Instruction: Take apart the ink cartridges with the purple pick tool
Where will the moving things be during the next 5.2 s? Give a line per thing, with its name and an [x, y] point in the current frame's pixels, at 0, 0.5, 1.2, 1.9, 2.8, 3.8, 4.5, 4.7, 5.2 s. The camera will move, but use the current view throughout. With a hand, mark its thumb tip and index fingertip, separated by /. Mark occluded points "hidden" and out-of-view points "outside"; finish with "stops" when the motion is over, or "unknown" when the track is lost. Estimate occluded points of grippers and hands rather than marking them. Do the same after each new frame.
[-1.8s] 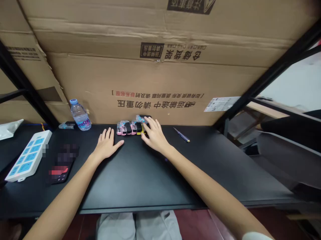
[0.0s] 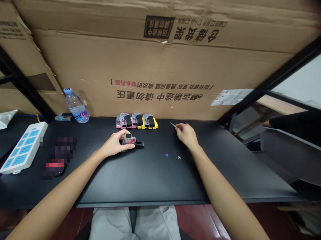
purple pick tool: [175, 126] [152, 130] [157, 135] [155, 139] [155, 136] [157, 136] [159, 135] [157, 136] [152, 142]
black cartridge clip: [139, 144] [139, 145] [140, 146] [139, 146] [140, 146] [140, 146] [139, 143] [136, 137] [135, 135]
left hand: [135, 146]/[130, 139] [137, 149]/[134, 140] [137, 150]/[135, 143] [138, 151]/[135, 144] [138, 150]/[137, 142] [138, 150]/[138, 143] [137, 146]/[136, 139] [136, 140]/[132, 135] [133, 138]/[131, 133]
right hand: [178, 127]/[175, 127] [153, 132]/[151, 128] [150, 135]/[150, 132] [146, 139]/[142, 139] [146, 136]/[141, 139] [146, 135]/[144, 138] [149, 134]/[147, 135] [147, 136]/[145, 137] [143, 142]/[140, 143]

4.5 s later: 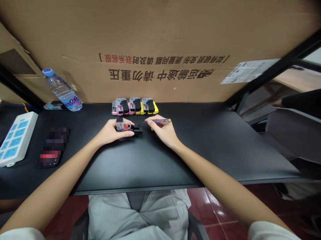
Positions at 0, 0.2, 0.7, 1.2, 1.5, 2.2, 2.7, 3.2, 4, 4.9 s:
purple pick tool: [159, 121] [157, 123] [151, 129] [150, 128] [150, 128] [152, 125] [149, 126] [150, 124] [147, 127] [162, 120]
clear ink cartridge: [123, 126] [122, 123] [122, 123] [126, 128] [125, 128] [130, 129] [128, 129] [130, 129] [115, 116] [118, 116]
black cartridge clip: [136, 130] [134, 124] [132, 122] [134, 125] [134, 124] [135, 123] [134, 124] [135, 122] [126, 116] [131, 120]
left hand: [135, 134]/[133, 126] [133, 127]/[129, 122] [130, 126]/[129, 120] [132, 129]/[133, 122] [133, 130]/[134, 122] [130, 129]/[135, 120] [133, 131]/[135, 121] [129, 129]/[135, 120] [123, 119]/[116, 117] [128, 119]/[122, 114]
right hand: [147, 120]/[145, 122] [146, 122]/[143, 124] [142, 129]/[138, 130] [139, 128]/[136, 127] [139, 128]/[136, 127] [138, 123]/[137, 125] [137, 126]/[135, 129] [137, 123]/[136, 126] [137, 127]/[135, 128] [153, 122]/[150, 127]

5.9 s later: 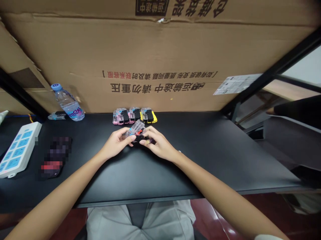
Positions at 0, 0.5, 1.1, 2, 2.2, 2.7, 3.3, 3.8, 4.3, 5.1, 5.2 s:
purple pick tool: [151, 141] [150, 140] [154, 141] [171, 118] [176, 118] [170, 124] [168, 123] [166, 125] [152, 143] [151, 146] [156, 140]
clear ink cartridge: [136, 129] [134, 129] [137, 133] [99, 122] [99, 123] [97, 120] [93, 119] stops
clear ink cartridge: [120, 115] [120, 115] [120, 115] [120, 115] [120, 115] [120, 115] [120, 115] [119, 113] [132, 135] [127, 140] [125, 140]
black cartridge clip: [142, 138] [138, 139] [144, 139] [165, 120] [166, 119] [166, 115] stops
black cartridge clip: [125, 116] [125, 116] [125, 116] [125, 116] [125, 116] [125, 116] [125, 116] [125, 113] [141, 134] [137, 148] [137, 150]
left hand: [137, 136]/[137, 133] [136, 134]/[135, 133] [135, 138]/[137, 134] [100, 120]/[95, 112] [100, 122]/[92, 117] [110, 129]/[103, 120] [123, 134]/[123, 127] [121, 130]/[124, 121] [133, 139]/[131, 140] [134, 152]/[132, 142] [133, 152]/[131, 143]
right hand: [140, 141]/[142, 140] [140, 141]/[140, 140] [145, 137]/[144, 143] [168, 117]/[169, 122] [172, 116]/[170, 116] [167, 123]/[164, 122] [166, 123]/[161, 117] [164, 124]/[159, 119] [141, 140]/[138, 129] [140, 149]/[143, 146] [146, 141]/[144, 144]

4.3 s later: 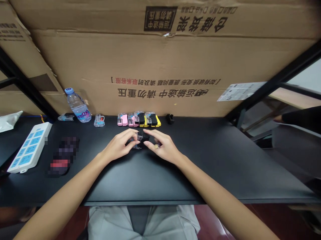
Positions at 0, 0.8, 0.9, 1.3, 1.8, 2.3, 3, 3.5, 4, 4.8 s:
purple pick tool: [156, 146] [155, 149] [160, 144] [162, 141] [162, 142] [160, 142] [161, 142] [162, 140] [165, 139] [156, 142]
clear ink cartridge: [137, 137] [131, 142] [130, 142] [132, 142] [133, 143] [133, 143] [133, 143] [134, 143] [134, 144] [127, 135]
black cartridge clip: [145, 137] [141, 151] [141, 152] [143, 149] [145, 148] [144, 149] [145, 149] [145, 151] [146, 149] [137, 133]
left hand: [138, 142]/[136, 142] [138, 154]/[136, 144] [137, 154]/[135, 146] [139, 152]/[139, 139] [139, 151]/[140, 143] [141, 153]/[141, 143] [142, 153]/[141, 144] [142, 154]/[143, 144] [143, 154]/[144, 144] [135, 138]/[135, 130]
right hand: [145, 142]/[142, 132] [145, 152]/[147, 149] [151, 144]/[148, 147] [155, 141]/[150, 143] [150, 136]/[150, 146] [147, 138]/[145, 144] [146, 140]/[143, 145] [147, 134]/[144, 143] [152, 130]/[147, 141] [146, 141]/[144, 143]

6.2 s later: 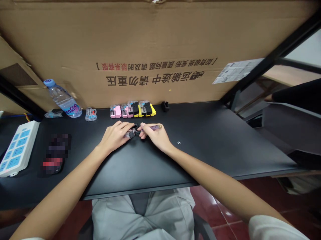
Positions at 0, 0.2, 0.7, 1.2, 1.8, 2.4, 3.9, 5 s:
purple pick tool: [152, 128] [152, 127] [152, 131] [156, 127] [161, 129] [150, 136] [175, 114] [166, 115]
clear ink cartridge: [130, 134] [130, 133] [121, 128] [119, 125] [123, 120] [132, 122] [98, 116] [87, 113]
black cartridge clip: [136, 129] [137, 129] [130, 126] [129, 124] [137, 126] [137, 133] [165, 114] [161, 107]
left hand: [131, 133]/[134, 125] [134, 137]/[134, 125] [127, 131]/[126, 125] [125, 128]/[122, 124] [132, 129]/[129, 118] [134, 129]/[134, 123] [105, 116]/[100, 115] [108, 124]/[104, 114]
right hand: [139, 123]/[138, 131] [140, 122]/[139, 130] [142, 130]/[141, 139] [146, 123]/[143, 131] [152, 121]/[144, 119] [138, 136]/[137, 132] [168, 113]/[168, 116] [163, 115]/[161, 107]

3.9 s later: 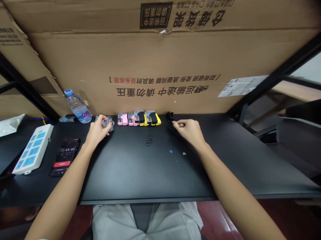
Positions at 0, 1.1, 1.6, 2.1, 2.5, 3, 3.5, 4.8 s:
purple pick tool: [181, 125] [171, 125] [156, 135] [159, 144] [157, 146] [154, 150] [165, 141] [160, 140]
clear ink cartridge: [107, 123] [97, 120] stops
clear ink cartridge: [149, 117] [149, 117] [149, 117] [138, 121] [136, 140] [131, 138] [130, 141] [133, 142]
black cartridge clip: [171, 125] [166, 118] stops
black cartridge clip: [154, 118] [154, 118] [154, 118] [144, 125] [148, 142] [141, 146] [141, 151] [145, 149]
left hand: [113, 123]/[108, 122] [115, 131]/[112, 121] [126, 135]/[128, 124] [132, 137]/[132, 119] [140, 144]/[143, 138] [137, 140]/[132, 138] [139, 155]/[130, 140] [142, 154]/[140, 142]
right hand: [173, 123]/[173, 126] [168, 125]/[167, 117] [156, 134]/[153, 128] [150, 140]/[145, 133] [145, 145]/[148, 138] [145, 151]/[141, 144] [169, 127]/[153, 136] [146, 135]/[141, 143]

